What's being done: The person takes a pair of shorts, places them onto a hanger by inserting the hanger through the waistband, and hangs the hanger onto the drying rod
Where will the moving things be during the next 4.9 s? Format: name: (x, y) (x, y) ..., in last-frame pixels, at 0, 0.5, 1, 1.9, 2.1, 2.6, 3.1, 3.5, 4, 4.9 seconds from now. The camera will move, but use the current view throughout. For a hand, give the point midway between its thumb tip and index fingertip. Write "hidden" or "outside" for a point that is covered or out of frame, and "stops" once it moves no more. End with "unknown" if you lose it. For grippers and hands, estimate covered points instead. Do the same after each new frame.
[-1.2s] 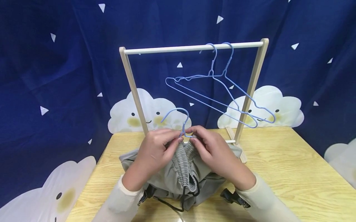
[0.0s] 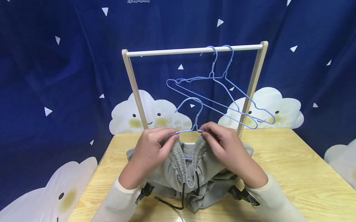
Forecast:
gray drawstring shorts: (190, 178) (194, 177) (196, 176) (197, 176) (197, 176) (196, 176) (196, 175) (195, 173) (194, 170) (191, 167)
blue wire hanger: (195, 129) (200, 126) (205, 123) (210, 120) (211, 120) (210, 119) (204, 115) (198, 111) (191, 107) (184, 103)
left hand: (180, 135) (177, 134) (175, 133) (172, 132) (171, 132) (169, 130) (165, 128) (159, 125) (153, 121) (147, 119)
right hand: (203, 132) (208, 129) (213, 126) (218, 123) (219, 122) (219, 123) (222, 121) (223, 121) (226, 120) (229, 120)

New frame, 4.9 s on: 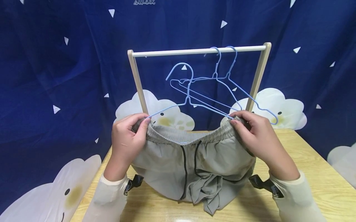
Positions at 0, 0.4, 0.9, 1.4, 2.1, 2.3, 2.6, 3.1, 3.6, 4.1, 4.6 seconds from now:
gray drawstring shorts: (195, 165) (194, 165) (194, 164) (198, 162) (202, 157) (202, 156) (204, 154) (205, 152) (202, 148) (196, 145) (195, 144)
blue wire hanger: (188, 102) (187, 101) (188, 102) (192, 98) (197, 92) (197, 91) (200, 89) (201, 85) (197, 82) (193, 79) (190, 75)
left hand: (151, 117) (151, 117) (153, 117) (151, 114) (155, 117) (161, 124) (167, 137) (158, 130) stops
right hand: (232, 119) (233, 119) (235, 117) (240, 115) (245, 112) (244, 111) (246, 110) (246, 108) (239, 104) (234, 98) (231, 94)

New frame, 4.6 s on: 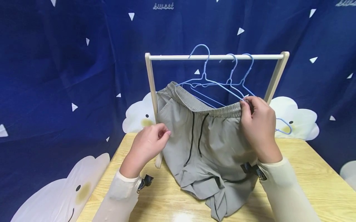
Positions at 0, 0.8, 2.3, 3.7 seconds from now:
blue wire hanger: (204, 80) (202, 77) (200, 86) (201, 86)
right hand: (245, 100) (241, 97) (235, 107) (236, 136)

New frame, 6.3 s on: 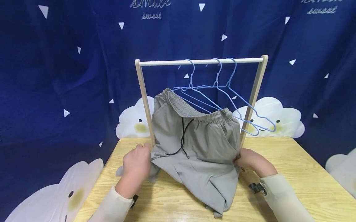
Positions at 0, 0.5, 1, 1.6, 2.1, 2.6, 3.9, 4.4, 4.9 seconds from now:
left hand: (149, 156) (157, 176) (153, 170) (153, 170) (148, 170) (149, 166) (181, 188) (194, 193) (186, 189)
right hand: (238, 162) (241, 161) (243, 160) (243, 158) (233, 172) (209, 180) (210, 177) (225, 184) unknown

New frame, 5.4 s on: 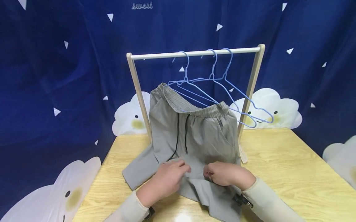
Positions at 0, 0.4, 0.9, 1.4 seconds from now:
left hand: (188, 174) (195, 201) (197, 203) (165, 175)
right hand: (212, 176) (215, 173) (216, 184) (215, 184)

